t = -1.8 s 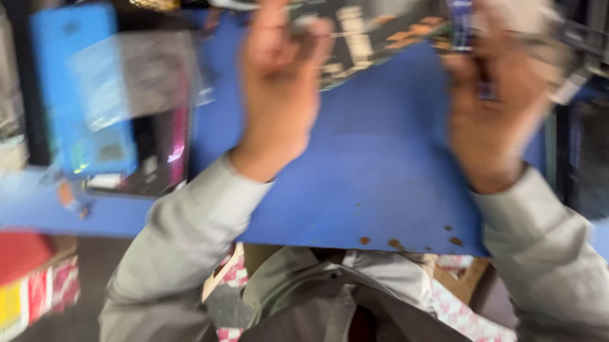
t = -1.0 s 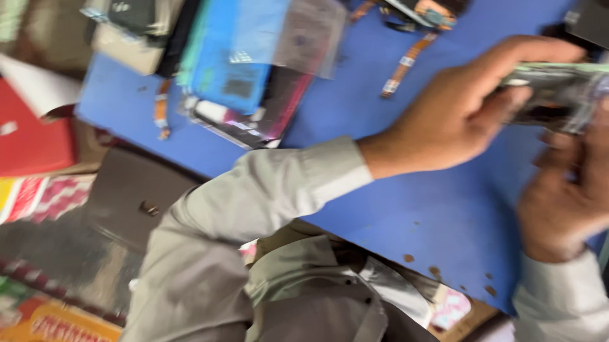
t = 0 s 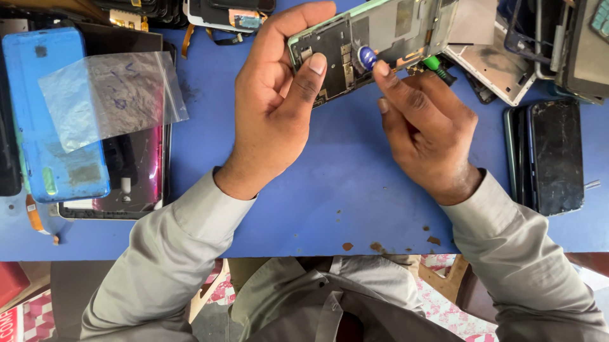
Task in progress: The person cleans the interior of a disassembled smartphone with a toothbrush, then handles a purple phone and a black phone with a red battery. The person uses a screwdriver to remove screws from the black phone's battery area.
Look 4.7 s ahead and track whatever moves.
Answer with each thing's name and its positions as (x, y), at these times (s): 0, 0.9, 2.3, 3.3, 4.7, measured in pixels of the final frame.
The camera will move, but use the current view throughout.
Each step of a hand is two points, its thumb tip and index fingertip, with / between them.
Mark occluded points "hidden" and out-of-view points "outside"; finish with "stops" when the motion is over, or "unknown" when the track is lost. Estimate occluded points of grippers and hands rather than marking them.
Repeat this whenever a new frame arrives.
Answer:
disassembled green-edged smartphone: (373, 43) (363, 38) (361, 35) (406, 49) (343, 14)
blue and red toothbrush: (395, 93) (372, 114) (427, 82) (420, 102) (430, 73)
left hand: (321, 60)/(320, 22) (307, 51)/(306, 19) (302, 50)/(302, 16) (340, 81)/(347, 49) (285, 40)/outside
right hand: (385, 100)/(380, 73) (377, 108)/(359, 93) (415, 78)/(421, 44) (410, 92)/(430, 57) (421, 71)/(441, 31)

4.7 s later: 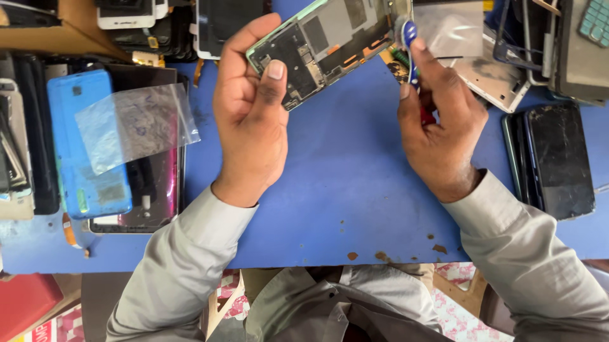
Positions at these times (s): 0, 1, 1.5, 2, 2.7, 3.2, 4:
disassembled green-edged smartphone: (328, 43) (338, 46) (345, 55) (348, 59) (360, 63) (347, 65) (346, 59)
blue and red toothbrush: (418, 87) (436, 71) (442, 80) (435, 99) (380, 134) (404, 123) (409, 113)
left hand: (277, 69)/(272, 33) (269, 63)/(272, 31) (279, 69)/(286, 34) (283, 69)/(291, 37) (289, 70)/(302, 46) (293, 71)/(303, 61) (301, 75)/(302, 59)
right hand: (410, 85)/(423, 50) (432, 76)/(451, 40) (424, 78)/(431, 69) (415, 82)/(420, 75) (363, 124)/(369, 115) (376, 108)/(387, 107) (389, 100)/(394, 94)

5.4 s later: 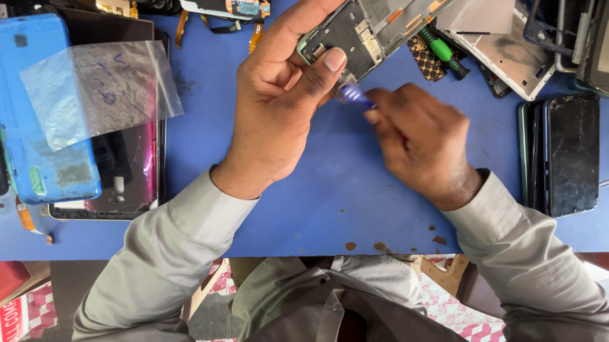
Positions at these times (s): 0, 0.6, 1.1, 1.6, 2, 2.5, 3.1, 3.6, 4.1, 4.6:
disassembled green-edged smartphone: (383, 21) (378, 21) (374, 19) (376, 27) (390, 35) (382, 36) (414, 69) (418, 77) (412, 70) (407, 65)
blue and red toothbrush: (388, 120) (382, 116) (441, 69) (428, 83) (414, 89) (446, 69) (453, 102) (447, 105) (480, 102) (466, 118)
left hand: (339, 56)/(333, 8) (338, 55)/(336, 8) (328, 47)/(327, 7) (324, 46)/(325, 10) (337, 61)/(333, 17) (338, 62)/(338, 18) (375, 90)/(382, 39) (392, 123)/(400, 74) (373, 91)/(375, 38) (367, 90)/(373, 33)
right hand: (377, 103)/(377, 89) (374, 104)/(376, 97) (416, 60)/(420, 57) (410, 67)/(418, 64) (404, 73)/(413, 73) (424, 60)/(424, 70) (421, 83)/(435, 74) (424, 87)/(445, 82) (461, 83)/(472, 84) (420, 79)/(436, 74)

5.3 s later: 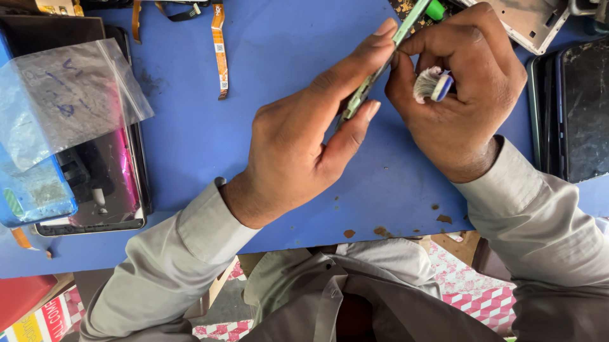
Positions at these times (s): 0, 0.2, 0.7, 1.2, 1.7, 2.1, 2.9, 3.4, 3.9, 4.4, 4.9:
disassembled green-edged smartphone: (388, 51) (400, 56) (382, 36) (331, 3) (354, 8) (361, 4) outside outside outside (375, 8) (371, 3)
blue and red toothbrush: (438, 88) (433, 93) (464, 93) (478, 41) (418, 48) (429, 42) (397, 69) (456, 11) (458, 10) (470, 18) (446, 25)
left hand: (374, 101)/(374, 53) (381, 112)/(383, 67) (340, 75)/(331, 20) (278, 17)/outside (302, 47)/(287, 1) (305, 43)/outside (276, 21)/outside (255, 5)/outside (282, 24)/outside (316, 48)/(322, 13) (311, 34)/outside
right hand: (409, 60)/(420, 54) (409, 62)/(422, 58) (428, 66)/(434, 66) (468, 19)/(467, 8) (398, 38)/(400, 59) (410, 31)/(403, 51) (367, 65)/(382, 58) (456, 3)/(424, 33) outside/(431, 43) (469, 6)/(430, 48) (447, 8)/(422, 52)

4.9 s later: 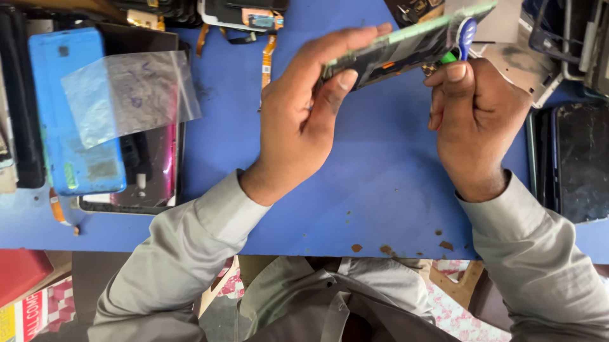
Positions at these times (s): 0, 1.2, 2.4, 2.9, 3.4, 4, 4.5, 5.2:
disassembled green-edged smartphone: (404, 49) outside (341, 24) (354, 27) (355, 29) (346, 60) (339, 37) (339, 37)
blue and red toothbrush: (459, 74) (418, 93) (433, 100) (414, 105) (427, 103) (443, 88) (427, 90) (433, 81)
left hand: (354, 67)/(363, 36) (243, 4)/outside (347, 64)/(316, 10) (329, 70)/(319, 33) (327, 64)/(321, 41) (331, 60)/(321, 49) (334, 67)/(328, 56) (347, 93)/(330, 58)
right hand: (461, 61)/(437, 94) (399, 82)/(415, 96) (403, 80)/(411, 80) (393, 97)/(403, 82) (407, 89)/(413, 81) (420, 78)/(432, 73) (413, 101)/(418, 73) (428, 91)/(431, 68)

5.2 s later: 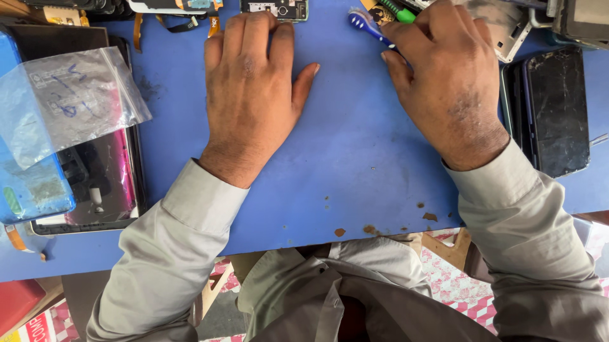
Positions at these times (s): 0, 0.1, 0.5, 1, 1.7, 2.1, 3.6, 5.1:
blue and red toothbrush: (395, 48) (399, 44) (407, 48) stops
purple phone with cracked screen: (556, 112) (556, 112) (556, 112) (556, 112) (562, 118) (503, 115) (369, 75) (301, 31)
left hand: (308, 71)/(282, 35) (307, 66)/(282, 36) (305, 39)/(281, 47) (310, 40)/(285, 32) (308, 39)/(285, 22) (356, 106)/(352, 36) (335, 118)/(355, 84) (333, 63)/outside
right hand: (392, 58)/(392, 33) (395, 55)/(396, 31) (470, 13)/outside outside (545, 157)/outside (548, 160)/(530, 126) (430, 37)/outside (345, 105)/(355, 26)

